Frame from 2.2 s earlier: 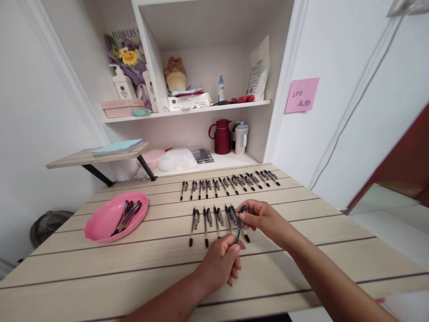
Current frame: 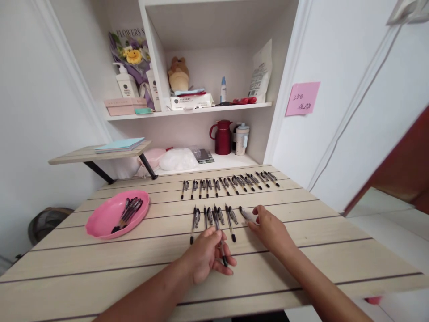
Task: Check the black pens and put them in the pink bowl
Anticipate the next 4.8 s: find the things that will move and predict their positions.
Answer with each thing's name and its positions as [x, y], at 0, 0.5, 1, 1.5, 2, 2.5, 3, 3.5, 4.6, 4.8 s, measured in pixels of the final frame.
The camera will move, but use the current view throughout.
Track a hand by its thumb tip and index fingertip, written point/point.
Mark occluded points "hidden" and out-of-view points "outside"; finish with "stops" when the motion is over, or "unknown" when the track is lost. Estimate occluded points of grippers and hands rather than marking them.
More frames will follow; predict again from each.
black pen: [221, 241] [232, 245] [235, 244] [235, 244] [236, 244] [235, 245] [235, 242] [235, 243] [214, 221] hidden
pen cap: [245, 214] [245, 214] [245, 214] [245, 214] [245, 214] [245, 214] [246, 205] [244, 202] [216, 204] hidden
left hand: [223, 229]/[224, 238] [236, 248]/[240, 254] [238, 252]/[242, 257] [240, 252]/[242, 257] [240, 253]/[242, 259] [240, 253]/[242, 258] [238, 252]/[240, 256] [238, 253]/[241, 256] [218, 229]/[220, 230] unknown
right hand: [251, 222]/[253, 216] [251, 223]/[248, 221] [240, 212]/[239, 214] [239, 219]/[238, 220] [240, 220]/[236, 221] [238, 220]/[242, 223] [242, 209]/[244, 212] [244, 200]/[240, 201] [250, 203]/[248, 209] [247, 218]/[252, 227]

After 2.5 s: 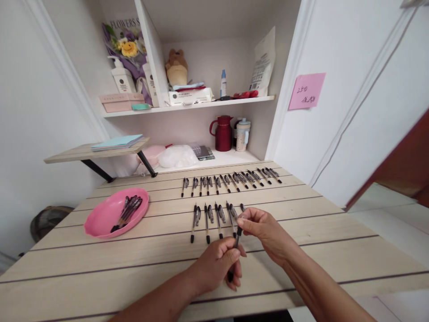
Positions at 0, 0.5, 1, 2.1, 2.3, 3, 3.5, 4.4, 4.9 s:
black pen: [237, 244] [236, 241] [236, 242] [215, 220] hidden hidden hidden hidden hidden
black pen: [231, 221] [231, 221] [231, 221] [231, 221] [231, 221] [213, 220] [215, 232] [227, 235] [227, 235]
pen cap: [242, 207] [247, 203] [246, 201] [217, 201] hidden hidden hidden hidden hidden
left hand: [242, 253]/[243, 257] [240, 251]/[242, 255] [240, 252]/[243, 255] [219, 228]/[221, 228] unknown
right hand: [240, 219]/[244, 222] [244, 207]/[246, 209] [245, 198]/[241, 199] [252, 201]/[250, 207] [248, 216]/[254, 224] [222, 239]/[229, 251] [240, 220]/[240, 212] [235, 208]/[235, 210] [234, 213]/[235, 217]

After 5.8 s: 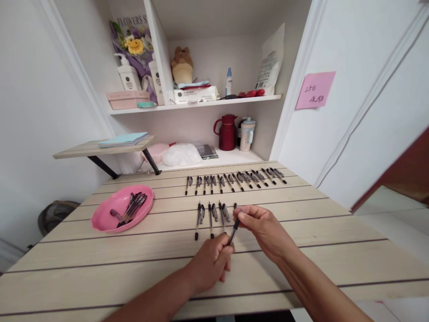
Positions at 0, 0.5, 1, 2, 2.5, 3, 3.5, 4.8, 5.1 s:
black pen: [223, 219] [223, 219] [223, 219] [223, 219] [223, 219] [223, 219] [223, 219] [212, 215] [196, 225]
pen cap: [235, 208] [235, 208] [235, 208] [235, 208] [244, 192] [236, 205] [232, 213] hidden hidden
left hand: [233, 248]/[231, 259] [233, 248]/[230, 259] [233, 248]/[230, 257] [230, 245]/[230, 253] [230, 246]/[229, 252] [231, 245]/[229, 253] [231, 247]/[229, 256] [162, 208]/[165, 210] [210, 233]/[214, 240]
right hand: [238, 215]/[236, 214] [237, 216]/[241, 217] [239, 213]/[238, 214] [239, 200]/[241, 201] [240, 191]/[238, 193] [234, 207]/[234, 207] [229, 219]/[236, 224] [221, 232]/[229, 244] [215, 242]/[218, 249]

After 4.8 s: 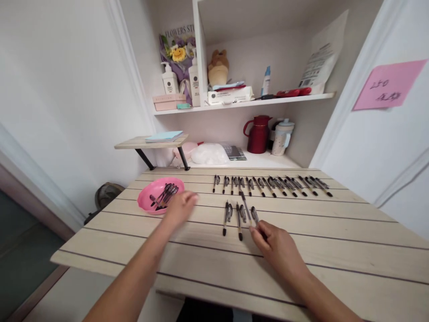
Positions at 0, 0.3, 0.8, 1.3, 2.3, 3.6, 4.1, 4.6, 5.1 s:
black pen: [247, 211] [231, 217] [239, 211] [250, 219] stops
left hand: [196, 198]/[197, 201] [243, 228]/[245, 237] [245, 220]/[249, 225] [250, 234]/[257, 232] stops
right hand: [252, 231]/[259, 244] [246, 239]/[249, 246] [261, 222]/[259, 211] [267, 189]/[264, 191] [256, 194]/[256, 201] [254, 198]/[254, 202] [258, 196]/[256, 197] [261, 195]/[255, 196] [260, 196]/[257, 199]

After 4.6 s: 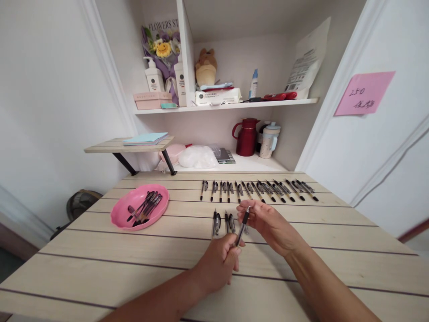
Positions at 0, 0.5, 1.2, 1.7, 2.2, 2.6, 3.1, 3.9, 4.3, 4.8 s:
black pen: [241, 231] [240, 232] [238, 233] [237, 228] [240, 228] [235, 232] [224, 211] hidden hidden hidden
pen cap: [247, 229] [247, 229] [247, 229] [247, 209] [255, 201] [245, 211] [230, 196] hidden hidden hidden
left hand: [240, 251]/[244, 248] [239, 250]/[244, 248] [237, 248]/[242, 247] [234, 246]/[239, 245] [235, 248]/[241, 249] [233, 246]/[240, 248] [219, 227]/[224, 224] [203, 224]/[201, 222] [231, 244]/[232, 234] [227, 222]/[223, 217]
right hand: [251, 209]/[245, 208] [249, 210]/[247, 211] [249, 209]/[245, 209] [246, 213]/[247, 212] [256, 202]/[255, 194] [244, 212]/[245, 210] [247, 209]/[243, 205] [233, 229]/[234, 223] [236, 228]/[234, 226] [253, 229]/[248, 225]

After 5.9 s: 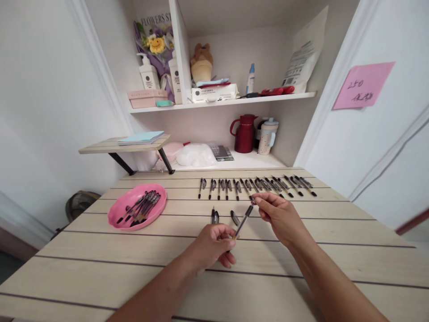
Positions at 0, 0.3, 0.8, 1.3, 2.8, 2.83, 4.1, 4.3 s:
pen cap: [235, 217] [235, 217] [235, 217] [235, 217] [235, 217] [235, 217] [262, 193] [258, 198]
right hand: [256, 199]/[254, 197] [255, 200]/[252, 200] [253, 202]/[256, 207] [254, 202]/[254, 206] [255, 202]/[252, 203] [255, 202]/[251, 202] [266, 190]/[265, 185] [259, 194]/[258, 188]

